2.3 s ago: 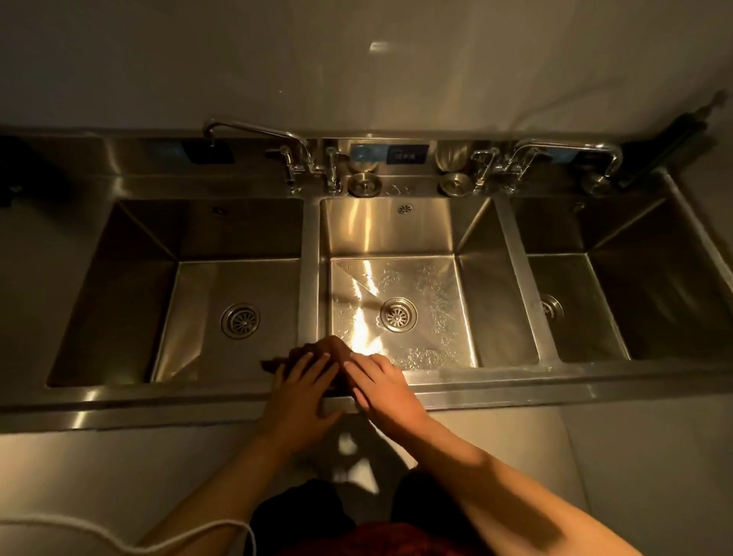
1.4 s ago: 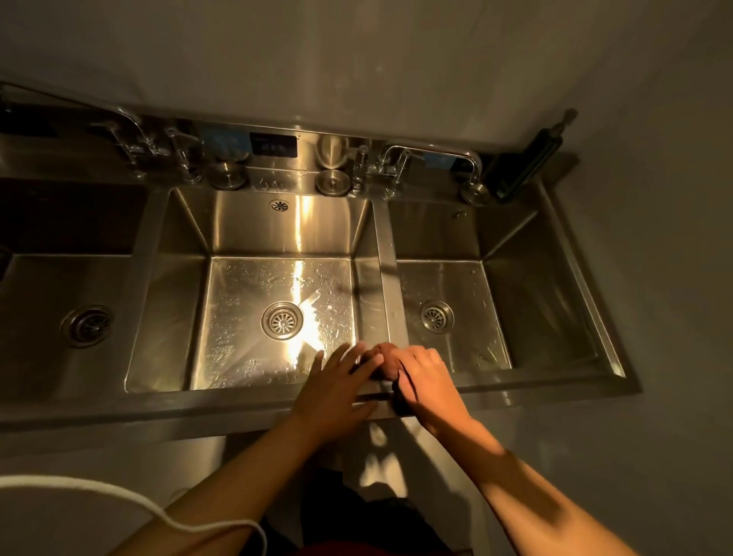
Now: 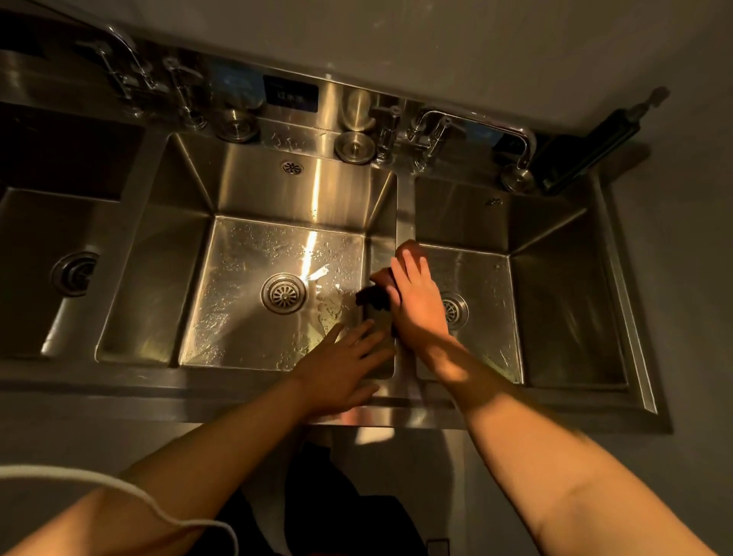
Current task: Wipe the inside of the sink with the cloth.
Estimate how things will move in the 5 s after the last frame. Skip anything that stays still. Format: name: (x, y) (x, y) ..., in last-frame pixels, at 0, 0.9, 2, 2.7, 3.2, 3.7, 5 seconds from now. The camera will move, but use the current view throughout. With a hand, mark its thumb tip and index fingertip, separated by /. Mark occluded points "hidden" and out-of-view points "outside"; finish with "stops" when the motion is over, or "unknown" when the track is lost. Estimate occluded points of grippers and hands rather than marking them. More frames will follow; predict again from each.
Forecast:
dark reddish-brown cloth: (389, 281) (393, 189) (325, 302) (162, 251) (182, 238) (159, 340) (293, 365)
left hand: (377, 385)/(391, 345) (379, 329)/(404, 296) (214, 318)/(218, 280) (128, 286)/(129, 239) (120, 287)/(129, 241) (124, 284)/(129, 240) (161, 322)/(181, 304)
right hand: (392, 286)/(392, 262) (391, 197)/(400, 171) (329, 309)/(333, 276) (158, 232)/(173, 217) (187, 222)/(196, 210) (154, 318)/(149, 319) (279, 363)/(284, 369)

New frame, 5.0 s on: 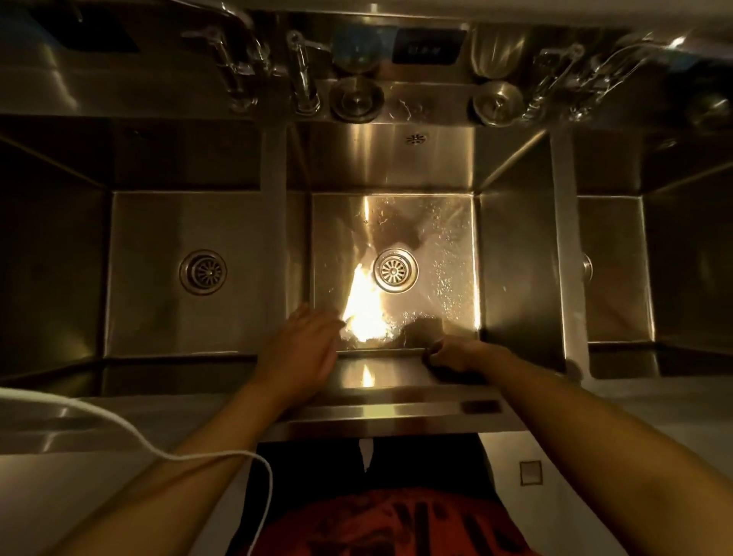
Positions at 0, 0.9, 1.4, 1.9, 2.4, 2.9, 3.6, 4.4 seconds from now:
dark reddish-brown cloth: (442, 360) (430, 314) (508, 288) (499, 213) (501, 275) (429, 251) (379, 181) (360, 204)
left hand: (331, 344)/(341, 321) (328, 300)/(324, 260) (325, 264)/(307, 213) (331, 266)/(310, 217) (331, 265)/(307, 217) (320, 259)/(283, 207) stops
right hand: (430, 361)/(430, 362) (436, 322)/(425, 310) (507, 321)/(501, 308) (494, 219)/(490, 206) (495, 302)/(493, 296) (436, 268)/(427, 265) (390, 193)/(376, 187) (366, 210)/(347, 198)

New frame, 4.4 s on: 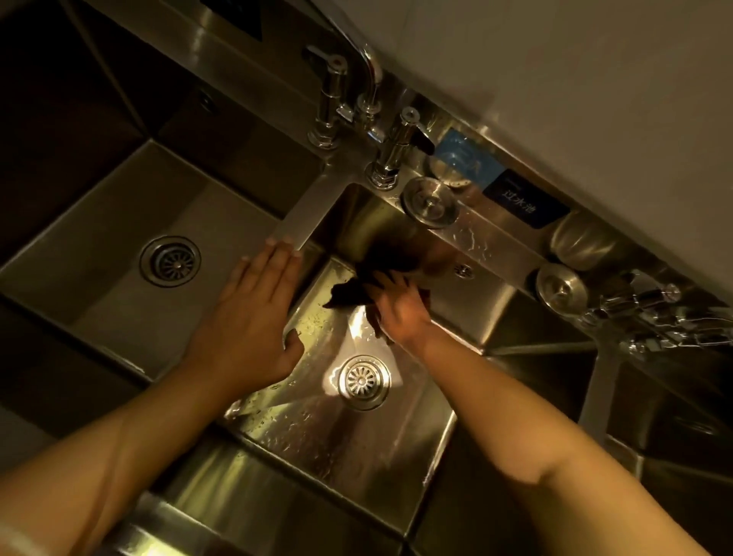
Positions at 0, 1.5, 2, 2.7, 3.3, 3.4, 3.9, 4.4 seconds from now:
dark reddish-brown cloth: (372, 296) (380, 326) (370, 427) (334, 324) (409, 386) (416, 386) (385, 354) (381, 349)
right hand: (375, 305)/(363, 282) (402, 353)/(395, 312) (372, 470)/(352, 427) (349, 343)/(337, 305) (419, 427)/(423, 386) (422, 412)/(440, 380) (378, 389)/(381, 348) (383, 367)/(374, 344)

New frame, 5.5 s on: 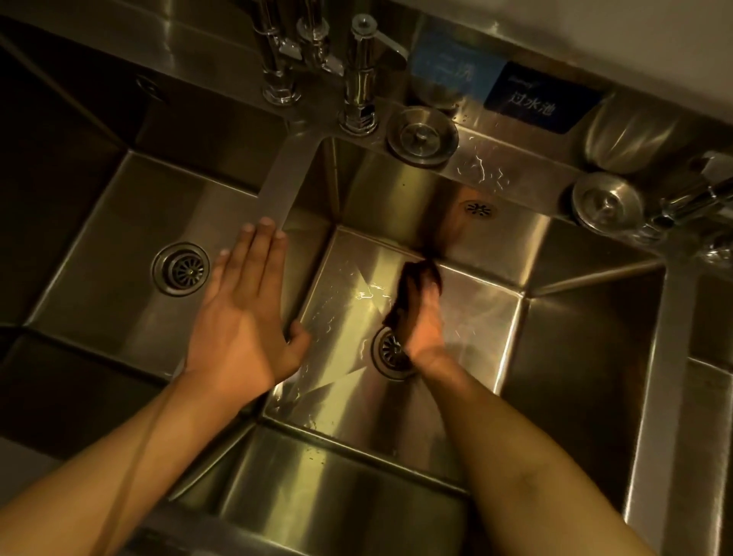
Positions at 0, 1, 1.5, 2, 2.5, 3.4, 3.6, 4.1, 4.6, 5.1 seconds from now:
dark reddish-brown cloth: (412, 295) (478, 336) (329, 317) (395, 426) (469, 315) (351, 316) (364, 271) (327, 412) (469, 313) (313, 339)
right hand: (407, 306)/(419, 273) (459, 363)/(479, 327) (321, 359)/(315, 305) (409, 454)/(378, 426) (458, 340)/(473, 300) (342, 337)/(332, 307) (360, 290)/(358, 262) (337, 426)/(317, 412) (463, 327)/(477, 298) (300, 360)/(292, 330)

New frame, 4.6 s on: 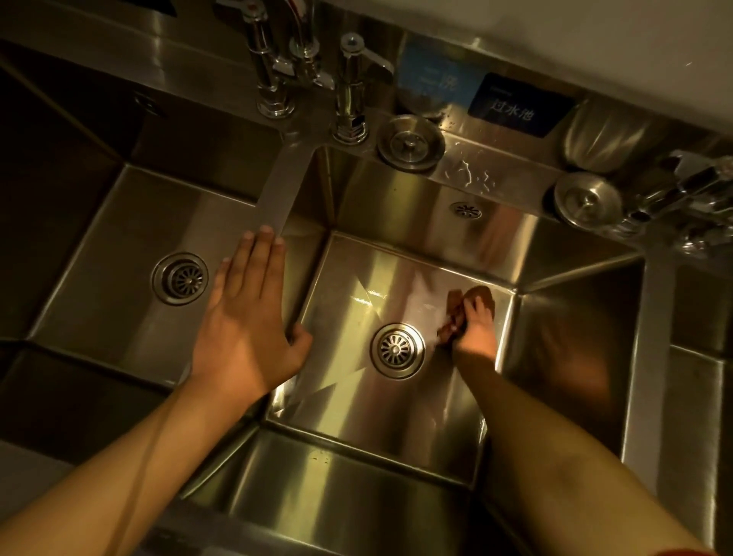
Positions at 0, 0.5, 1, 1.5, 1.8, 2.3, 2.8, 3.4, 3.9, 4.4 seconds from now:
dark reddish-brown cloth: (464, 311) (313, 341) (351, 405) (439, 431) (550, 488) outside outside outside outside outside
left hand: (296, 321)/(268, 238) (298, 323)/(272, 239) (305, 325)/(275, 242) (302, 341)/(302, 266) (351, 431)/(373, 361) outside/(493, 510) outside outside outside outside
right hand: (458, 324)/(471, 295) (301, 362)/(292, 334) (349, 417)/(339, 400) (462, 454)/(447, 397) (567, 535)/(574, 461) outside outside outside outside outside

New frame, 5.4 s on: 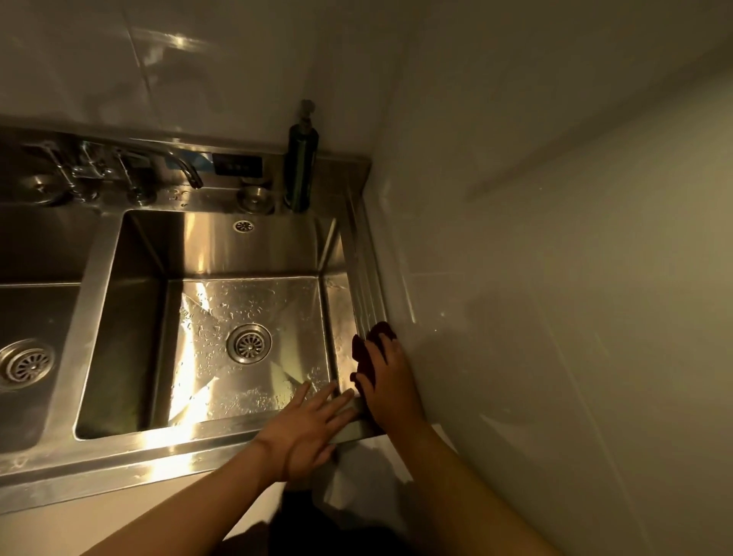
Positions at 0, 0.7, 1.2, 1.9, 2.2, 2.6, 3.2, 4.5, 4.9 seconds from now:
dark reddish-brown cloth: (370, 349) (349, 258) (342, 215) (364, 332) (332, 370) (242, 348) (118, 337) (137, 314) (130, 370)
left hand: (336, 443)/(356, 403) (352, 346)/(364, 327) (346, 327)/(364, 306) (324, 412)/(340, 386) (271, 411)/(284, 383) (132, 359)/(129, 312) (101, 352)/(103, 304) (94, 355)/(104, 299) (97, 349)/(104, 296)
right hand: (359, 371)/(368, 339) (344, 267)/(347, 249) (336, 220)/(341, 205) (351, 354)/(357, 329) (322, 386)/(332, 356) (238, 346)/(244, 326) (124, 305)/(135, 300) (146, 290)/(153, 299) (133, 347)/(119, 359)

